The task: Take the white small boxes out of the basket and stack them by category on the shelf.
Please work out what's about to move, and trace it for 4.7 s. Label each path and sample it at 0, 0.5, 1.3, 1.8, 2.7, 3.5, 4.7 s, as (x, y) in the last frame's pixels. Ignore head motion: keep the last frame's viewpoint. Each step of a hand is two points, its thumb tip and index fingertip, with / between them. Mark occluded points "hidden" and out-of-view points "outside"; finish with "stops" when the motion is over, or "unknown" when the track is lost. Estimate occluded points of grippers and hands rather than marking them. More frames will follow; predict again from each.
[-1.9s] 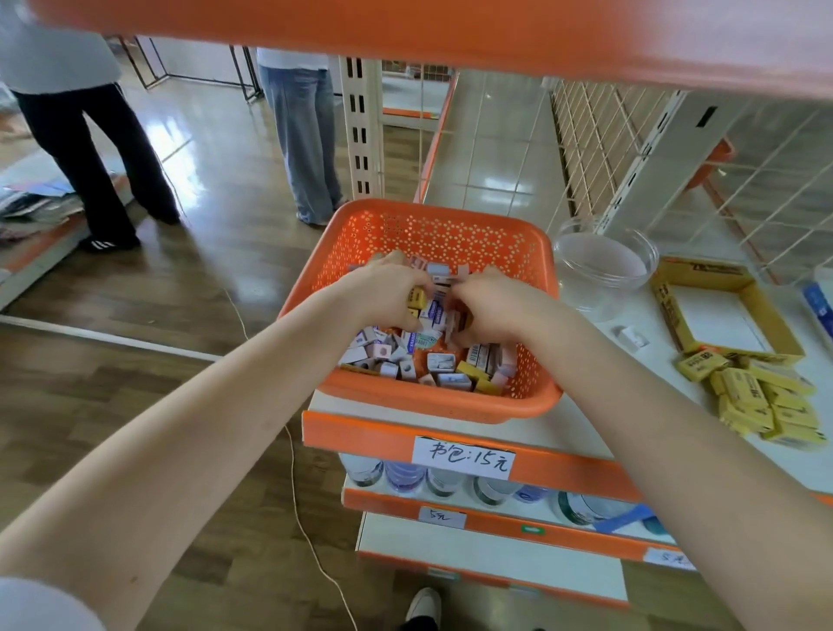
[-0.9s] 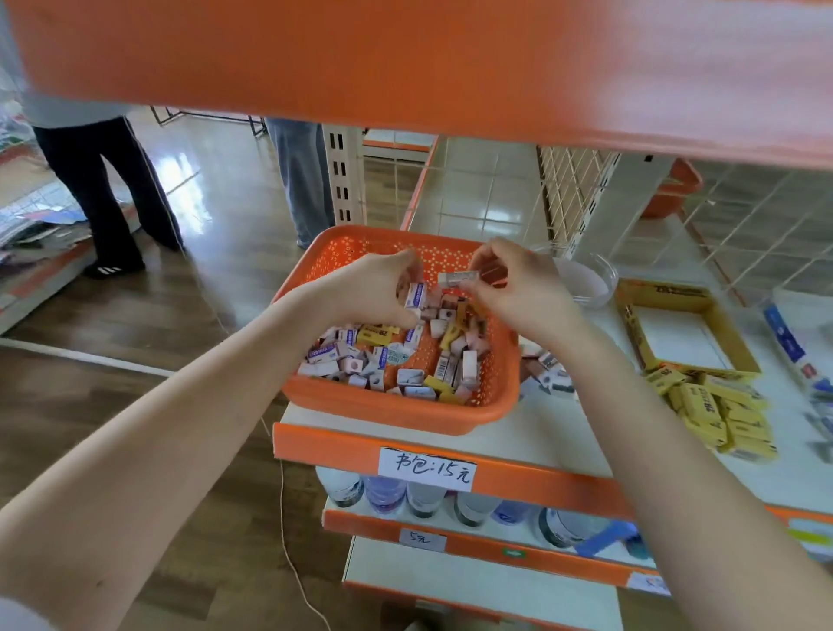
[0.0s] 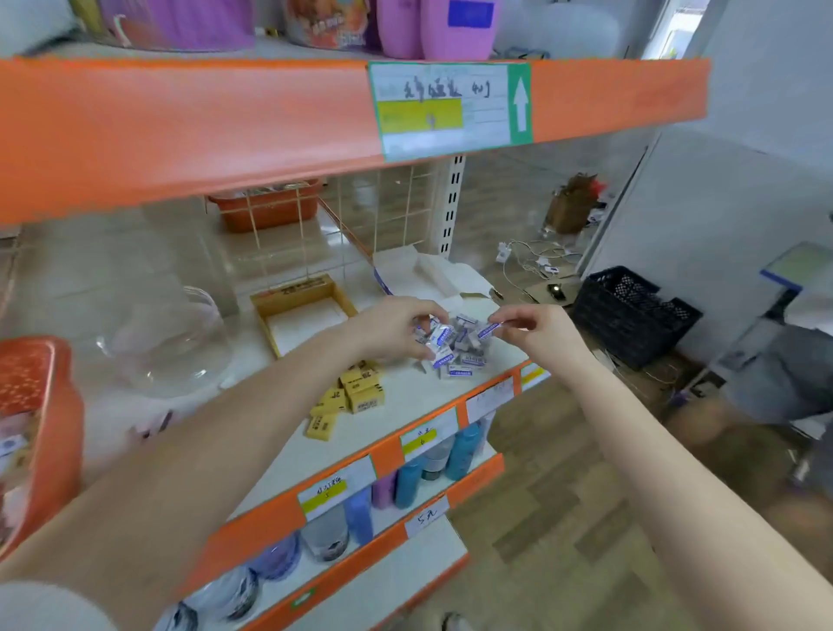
small white box with blue stripe: (440, 337) (441, 362) hidden hidden hidden hidden hidden
small yellow box: outside outside outside outside outside (299, 355) hidden
small yellow box: hidden hidden outside outside outside (344, 330) hidden
left hand: (434, 357)/(447, 323) (437, 374)/(452, 326) outside outside outside (295, 365)/(301, 341) (327, 406)/(309, 359)
right hand: (498, 332)/(489, 325) (489, 346)/(478, 333) outside outside outside (351, 343)/(345, 325) (356, 387)/(347, 350)

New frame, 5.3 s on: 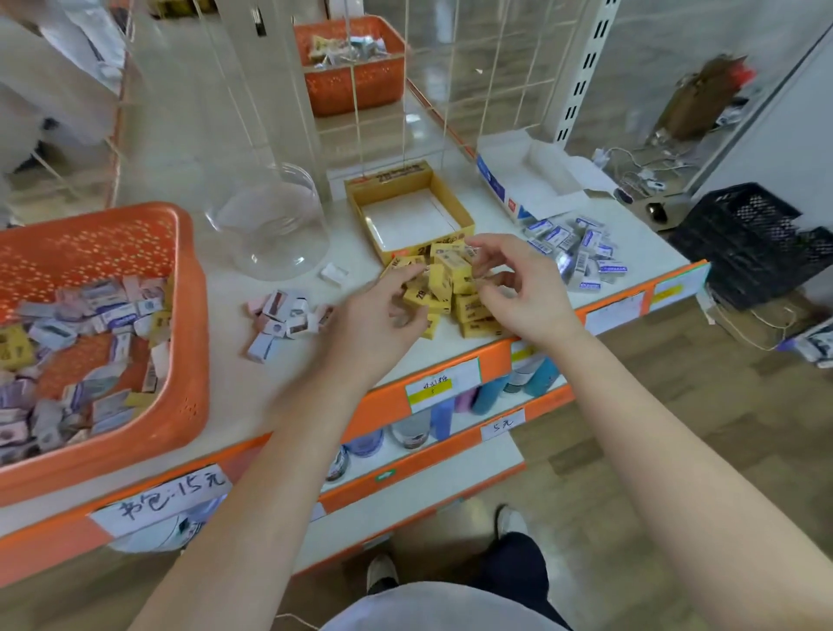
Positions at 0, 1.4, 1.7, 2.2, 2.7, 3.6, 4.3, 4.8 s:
small white box with blue stripe: hidden hidden hidden hidden hidden hidden (76, 278) (74, 224)
left hand: (421, 309)/(421, 264) (436, 319)/(430, 266) (425, 316)/(426, 272) (410, 290)/(401, 236) outside (64, 360)/(68, 315) (104, 348)/(106, 323) (72, 313)/(74, 299)
right hand: (486, 284)/(463, 241) (477, 298)/(449, 272) (467, 288)/(449, 276) (447, 259)/(430, 241) (66, 271)/(37, 259) (120, 332)/(97, 297) (74, 276)/(101, 275) (91, 229)/(92, 218)

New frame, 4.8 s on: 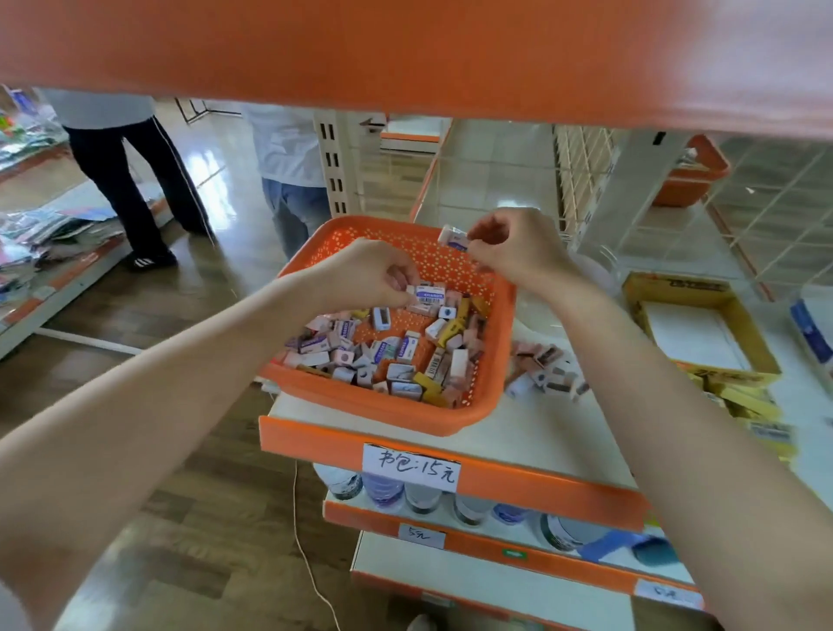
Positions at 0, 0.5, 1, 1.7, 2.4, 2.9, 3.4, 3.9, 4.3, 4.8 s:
small white box with blue stripe: (428, 294) (762, 324) outside hidden hidden hidden hidden hidden hidden hidden
small white box with blue stripe: (454, 238) outside outside hidden hidden hidden hidden hidden hidden hidden
small white box with blue stripe: hidden hidden hidden hidden hidden hidden hidden hidden (390, 321) (412, 319)
left hand: (416, 295)/(420, 286) (731, 322)/(735, 309) outside (828, 419)/(831, 396) (410, 297)/(412, 287) (382, 306)/(397, 280) (380, 319)/(392, 289) (382, 325)/(397, 297) (403, 338)/(413, 313) (414, 335)/(419, 302)
right hand: (463, 246)/(465, 238) outside outside outside (492, 284)/(470, 277) (421, 290)/(409, 275) (421, 314)/(408, 285) (420, 327)/(390, 277) (423, 283)/(425, 276) (420, 277)/(425, 278)

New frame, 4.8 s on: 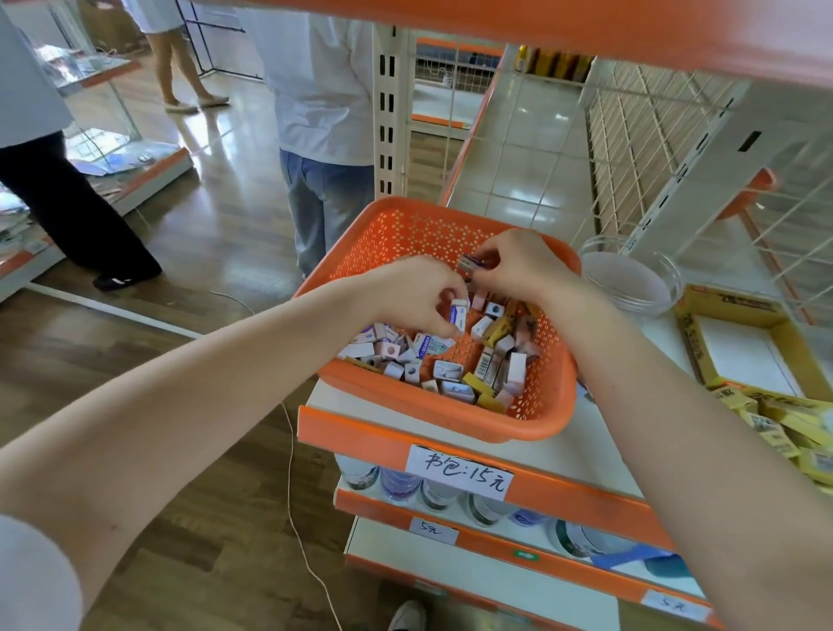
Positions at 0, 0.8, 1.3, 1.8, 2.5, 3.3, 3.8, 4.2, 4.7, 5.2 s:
small white box with blue stripe: (458, 315) outside hidden hidden hidden hidden hidden hidden hidden hidden
small white box with blue stripe: (469, 265) outside outside hidden hidden hidden hidden hidden hidden hidden
left hand: (461, 332)/(465, 297) outside outside outside outside (426, 314)/(436, 275) (402, 326)/(415, 309) (406, 345)/(426, 327) (396, 341)/(421, 337) (416, 362)/(415, 346)
right hand: (469, 270)/(472, 272) outside outside outside outside (518, 308)/(493, 284) (467, 316)/(442, 295) (456, 318)/(432, 294) (449, 340)/(435, 315) (446, 349)/(436, 323)

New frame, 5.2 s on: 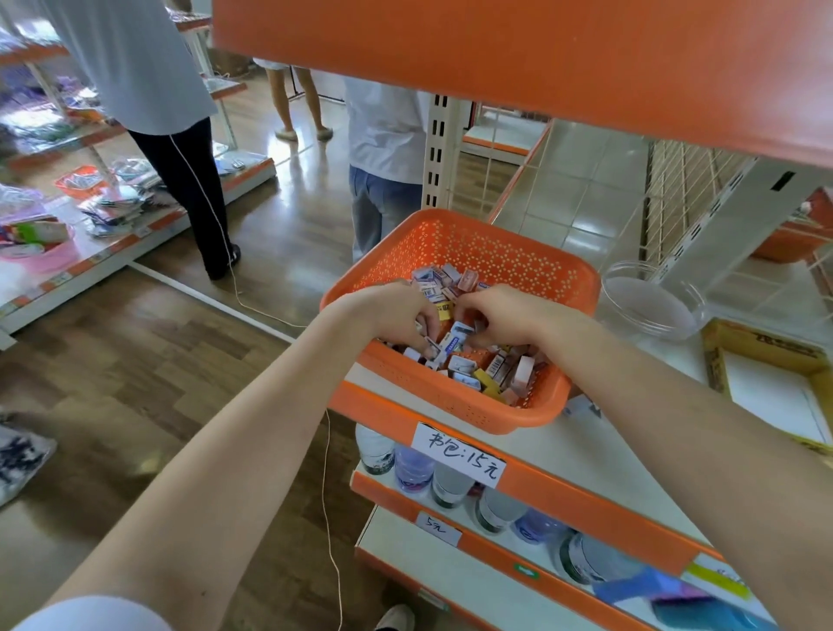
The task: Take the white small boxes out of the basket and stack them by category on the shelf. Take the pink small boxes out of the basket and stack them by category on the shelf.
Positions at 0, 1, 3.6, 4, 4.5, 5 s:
left hand: (435, 353)/(436, 340) (422, 325)/(430, 318) (445, 349)/(467, 328) (424, 343)/(437, 331) (408, 289)/(408, 291) (409, 289)/(407, 291)
right hand: (464, 346)/(458, 323) (467, 326)/(461, 308) (508, 312)/(493, 309) (460, 320)/(443, 317) (437, 354)/(411, 350) (431, 370)/(421, 359)

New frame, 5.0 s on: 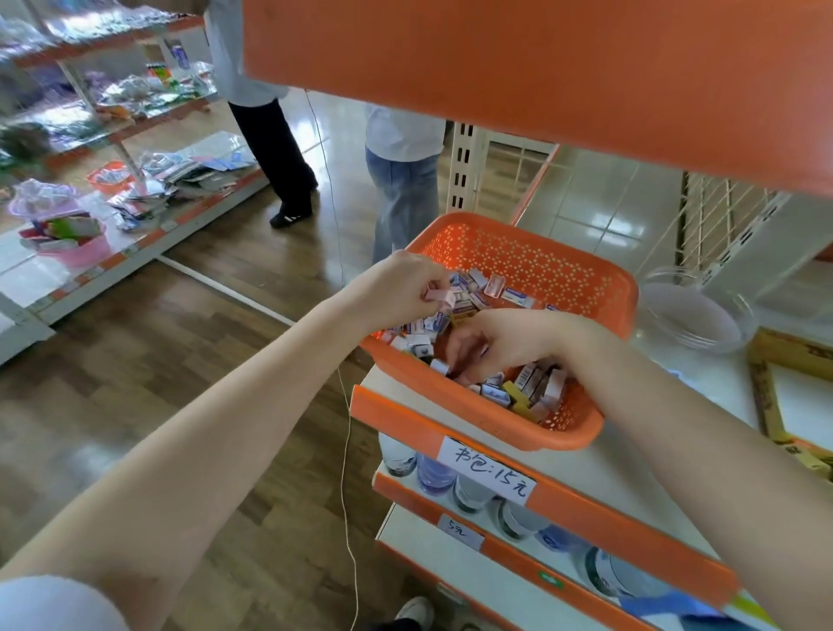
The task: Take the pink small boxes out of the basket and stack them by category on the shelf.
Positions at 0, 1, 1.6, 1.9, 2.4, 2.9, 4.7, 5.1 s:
small pink box: (439, 295) (574, 305) (686, 432) (671, 445) (666, 451) hidden hidden hidden
small pink box: hidden (643, 325) (717, 447) (709, 460) (711, 461) hidden hidden hidden
small pale box with dark print: hidden hidden hidden hidden hidden hidden (504, 343) (521, 312)
left hand: (436, 299)/(433, 300) (571, 300)/(562, 298) (666, 423)/(675, 417) (656, 428)/(677, 420) (620, 310)/(649, 289) (471, 351)/(489, 348) (458, 345)/(469, 340) unknown
right hand: (458, 383)/(447, 371) (625, 320)/(615, 314) (705, 454)/(686, 432) (709, 458)/(695, 424) (694, 365)/(690, 345) (528, 346)/(508, 337) (500, 355)/(480, 340) (516, 314)/(500, 296)

